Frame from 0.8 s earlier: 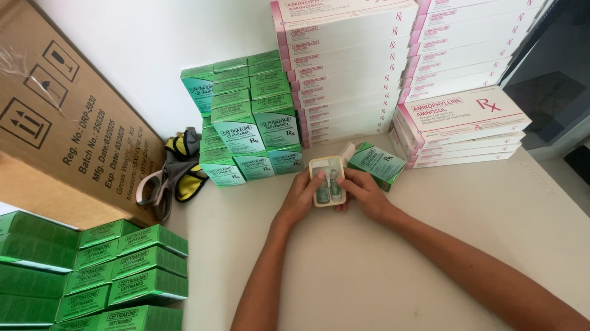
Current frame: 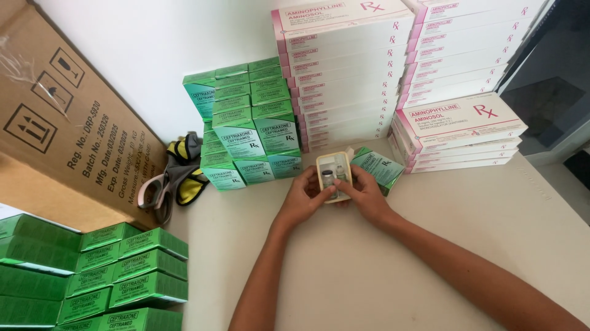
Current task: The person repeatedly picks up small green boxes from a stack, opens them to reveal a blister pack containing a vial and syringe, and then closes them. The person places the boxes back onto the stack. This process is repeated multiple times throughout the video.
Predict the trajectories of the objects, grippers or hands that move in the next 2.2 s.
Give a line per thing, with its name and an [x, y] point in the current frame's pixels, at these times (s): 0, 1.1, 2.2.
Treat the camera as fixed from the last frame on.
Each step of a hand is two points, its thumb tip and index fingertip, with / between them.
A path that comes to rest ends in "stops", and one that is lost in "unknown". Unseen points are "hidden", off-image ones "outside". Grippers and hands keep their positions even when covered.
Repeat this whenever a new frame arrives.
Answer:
small plastic tray with vial and ampoule: [335, 177] [334, 177] [311, 173]
left hand: [334, 189]/[330, 172] [330, 184]/[330, 176] [302, 170]/[310, 160]
right hand: [338, 180]/[336, 176] [339, 179]/[337, 179] [329, 201]/[328, 184]

